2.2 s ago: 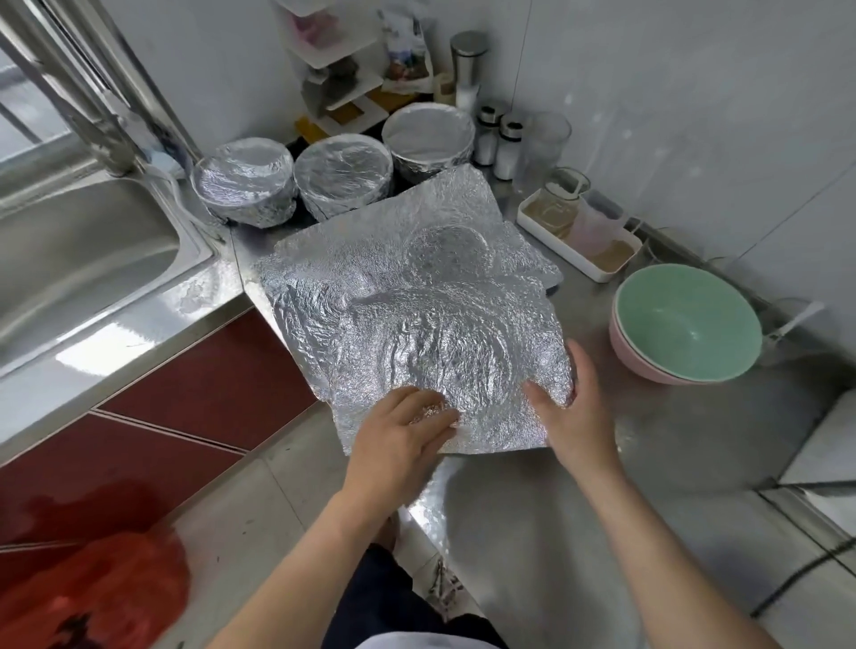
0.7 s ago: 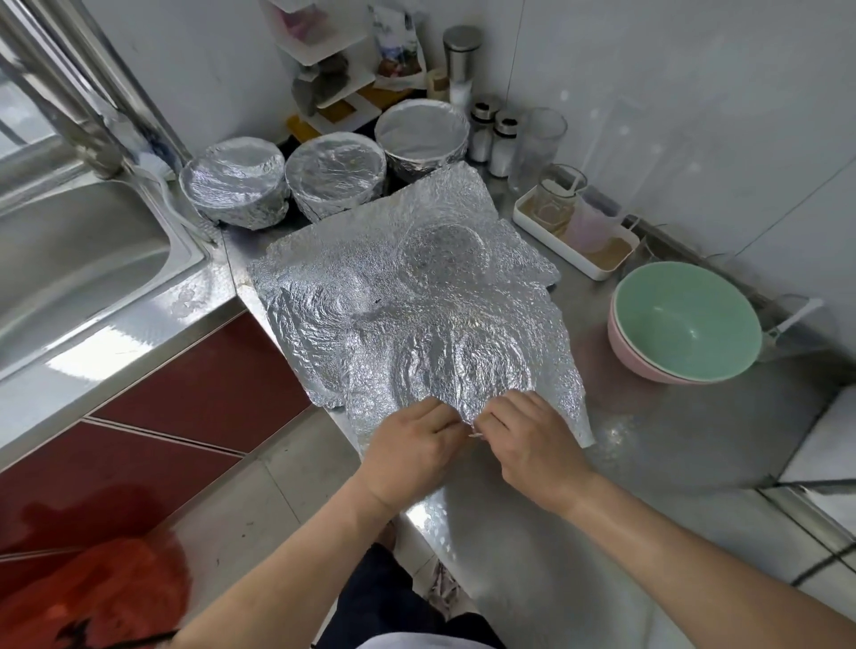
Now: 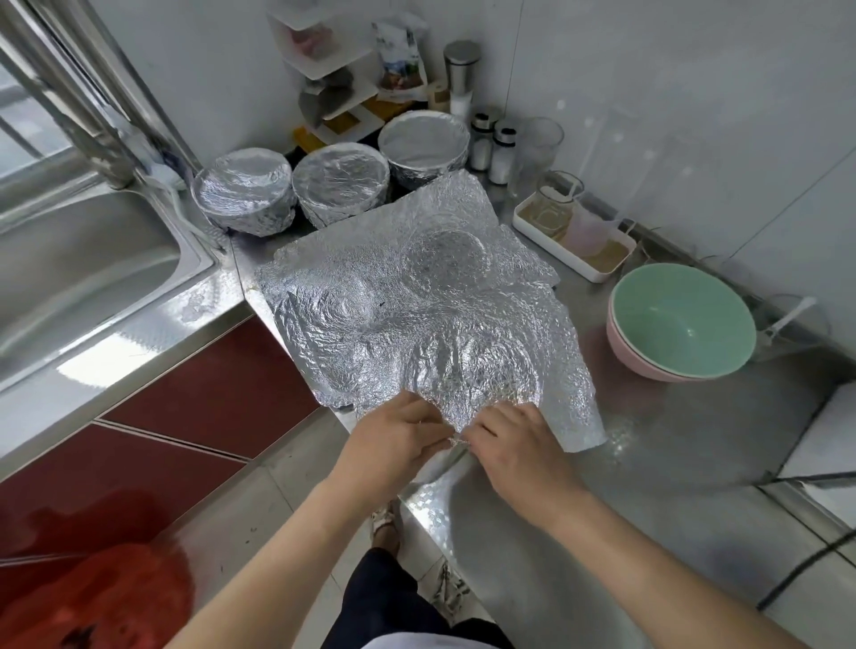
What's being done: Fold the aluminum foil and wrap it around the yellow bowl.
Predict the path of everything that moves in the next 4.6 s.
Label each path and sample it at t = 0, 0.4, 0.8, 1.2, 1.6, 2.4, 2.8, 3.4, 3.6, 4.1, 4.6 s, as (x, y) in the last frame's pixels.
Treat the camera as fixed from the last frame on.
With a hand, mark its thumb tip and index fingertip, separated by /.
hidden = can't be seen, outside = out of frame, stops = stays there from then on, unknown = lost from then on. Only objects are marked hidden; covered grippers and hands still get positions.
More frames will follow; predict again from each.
left hand: (453, 440)/(453, 433) (488, 437)/(481, 441) (482, 434)/(478, 431) (472, 440)/(471, 439) (515, 424)/(515, 413) (509, 430)/(496, 438) (482, 435)/(478, 427) (518, 432)/(513, 424) (504, 407)/(501, 367) (496, 431)/(493, 398) (485, 438)/(477, 436)
right hand: (484, 452)/(474, 448) (533, 445)/(505, 439) (493, 446)/(497, 437) (522, 435)/(509, 439) (520, 432)/(512, 410) (530, 424)/(520, 427) (494, 441)/(499, 435) (547, 411)/(535, 408) (527, 399)/(518, 389) (512, 410)/(504, 393) (505, 438)/(512, 438)

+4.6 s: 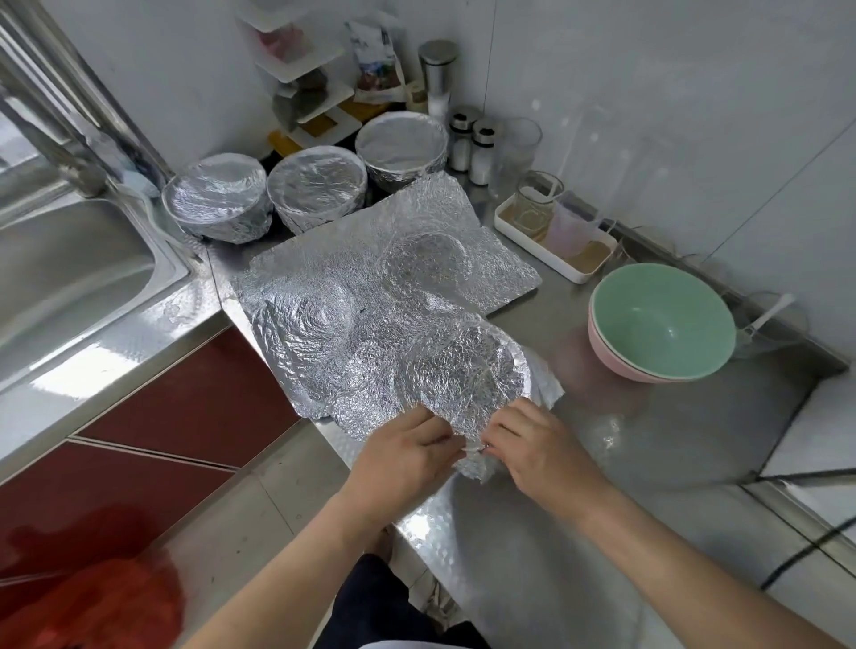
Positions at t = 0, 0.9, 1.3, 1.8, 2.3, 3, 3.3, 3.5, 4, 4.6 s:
aluminum foil sheet with bowl: (455, 380) (462, 384) (469, 389) stops
left hand: (465, 448)/(458, 446) (474, 452)/(468, 452) (520, 455)/(509, 447) (482, 464)/(478, 452) (497, 454)/(490, 442) (506, 436)/(499, 433) (456, 418)/(462, 386) (457, 436)/(458, 394) (466, 459)/(459, 447) (481, 447)/(478, 417)
right hand: (487, 446)/(493, 446) (514, 447)/(503, 454) (540, 429)/(519, 423) (507, 455)/(505, 456) (504, 462)/(500, 446) (547, 413)/(519, 406) (495, 431)/(483, 382) (495, 434)/(482, 388) (489, 456)/(489, 459) (504, 447)/(490, 424)

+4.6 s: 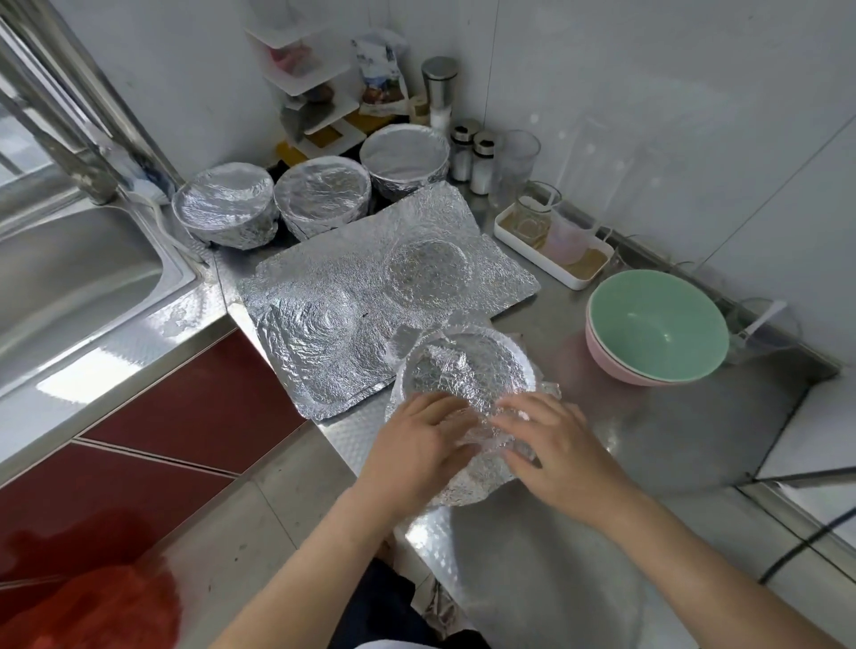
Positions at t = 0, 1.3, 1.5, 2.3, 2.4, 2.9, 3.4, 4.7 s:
aluminum foil sheet with bowl: (467, 392) (486, 395) (487, 396) (489, 392) (488, 391) (492, 397) (499, 403) (483, 431)
left hand: (481, 445)/(478, 418) (501, 462)/(493, 452) (496, 464)/(490, 456) (500, 453)/(494, 454) (500, 458)/(492, 457) (520, 465)/(515, 471) (424, 391)/(420, 373) (416, 382)/(421, 375)
right hand: (503, 446)/(490, 424) (519, 466)/(515, 451) (522, 456)/(521, 454) (509, 459)/(512, 454) (507, 463)/(510, 456) (549, 442)/(543, 442) (554, 427)/(579, 456) (539, 407)/(567, 419)

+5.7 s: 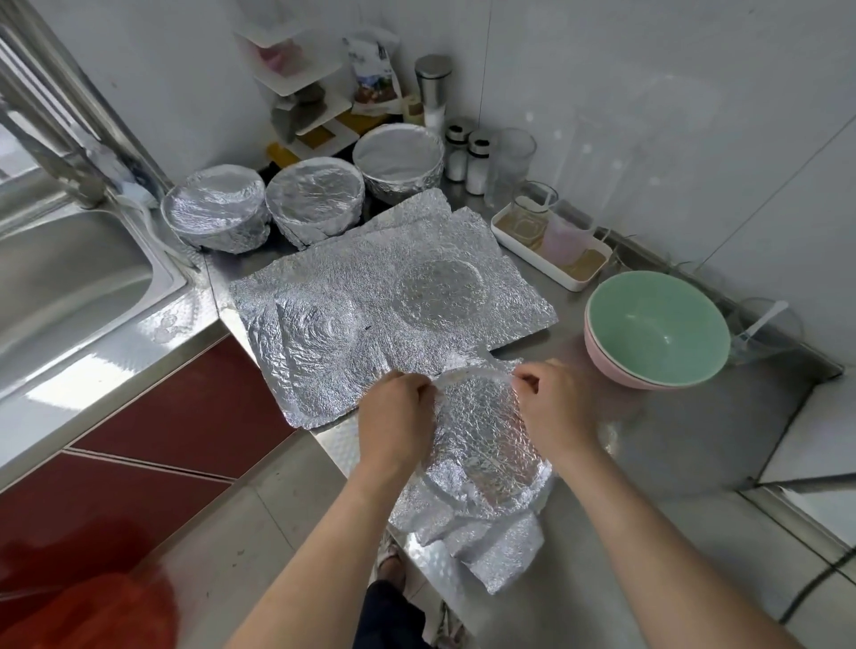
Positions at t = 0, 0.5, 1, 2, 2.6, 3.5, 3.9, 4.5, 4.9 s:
aluminum foil sheet with bowl: (479, 444) (476, 446) (459, 455) (451, 464) (446, 461) (462, 465) (473, 467) (471, 459) (473, 458)
left hand: (429, 377)/(432, 387) (447, 369)/(447, 362) (455, 371)/(458, 373) (465, 385)/(467, 374) (399, 407)/(408, 385) (423, 410)/(433, 388) (436, 409)/(428, 375) (451, 413)/(438, 374) (454, 417)/(439, 377)
right hand: (515, 373)/(511, 376) (496, 371)/(495, 355) (507, 395)/(500, 394) (493, 402)/(478, 403) (486, 396)/(477, 385) (493, 398)/(477, 399) (496, 395)/(488, 380) (519, 400)/(506, 398) (493, 384)/(485, 372)

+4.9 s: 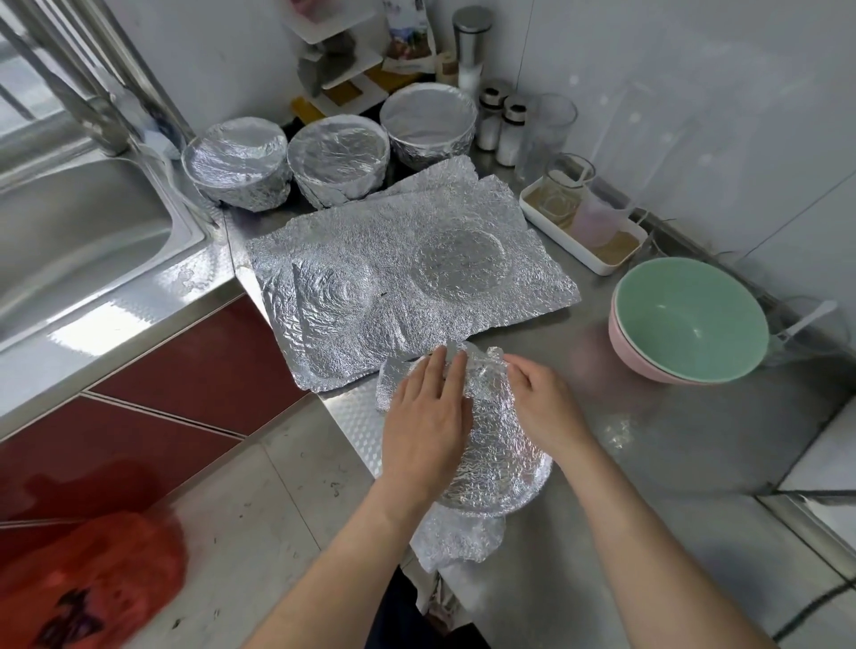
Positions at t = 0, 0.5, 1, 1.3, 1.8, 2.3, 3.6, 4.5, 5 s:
aluminum foil sheet with bowl: (480, 438) (482, 441) (483, 447) (482, 451) (478, 465) (481, 473) (487, 442) (475, 439) (476, 442)
left hand: (464, 394)/(452, 352) (465, 398)/(455, 355) (472, 400)/(464, 358) (454, 388)/(455, 356) (453, 382)/(451, 362) (467, 382)/(479, 360) (471, 392)/(468, 357) (474, 388)/(467, 341) (462, 363)/(466, 354)
right hand: (508, 364)/(500, 351) (498, 357)/(502, 347) (495, 365)/(508, 396) (505, 371)/(510, 355) (483, 371)/(477, 363) (486, 383)/(479, 395) (517, 369)/(498, 358) (542, 393)/(517, 399) (509, 354)/(503, 377)

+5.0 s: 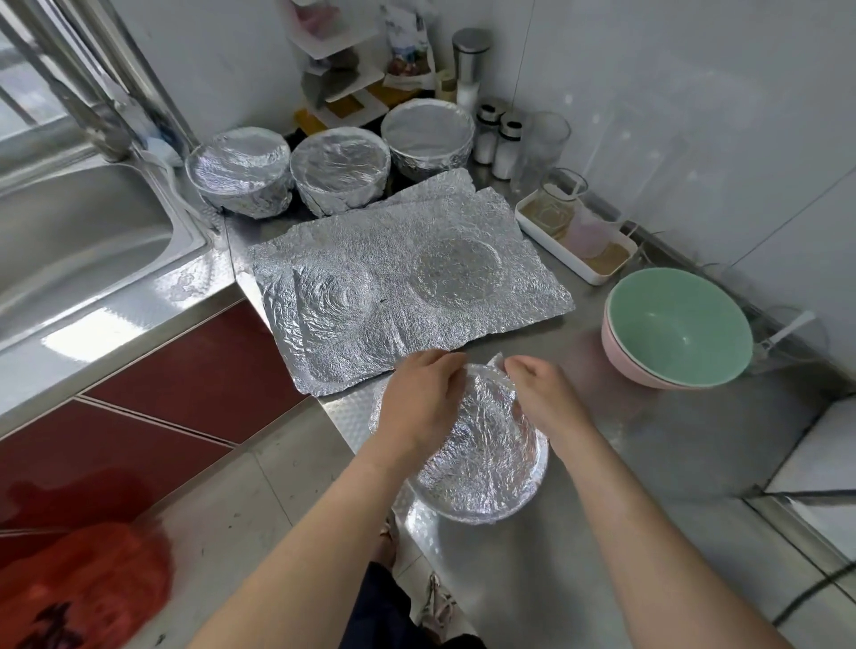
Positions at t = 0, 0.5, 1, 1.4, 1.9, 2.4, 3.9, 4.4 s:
left hand: (461, 367)/(464, 358) (476, 366)/(482, 345) (486, 368)/(488, 366) (451, 403)/(440, 360) (435, 389)/(428, 357) (444, 391)/(439, 358) (457, 371)/(454, 382) (468, 366)/(479, 348)
right hand: (507, 358)/(501, 381) (485, 365)/(478, 385) (488, 372)/(490, 393) (528, 367)/(520, 391) (515, 386)/(499, 395) (513, 368)/(495, 381) (477, 377)/(465, 366) (485, 380)/(470, 365)

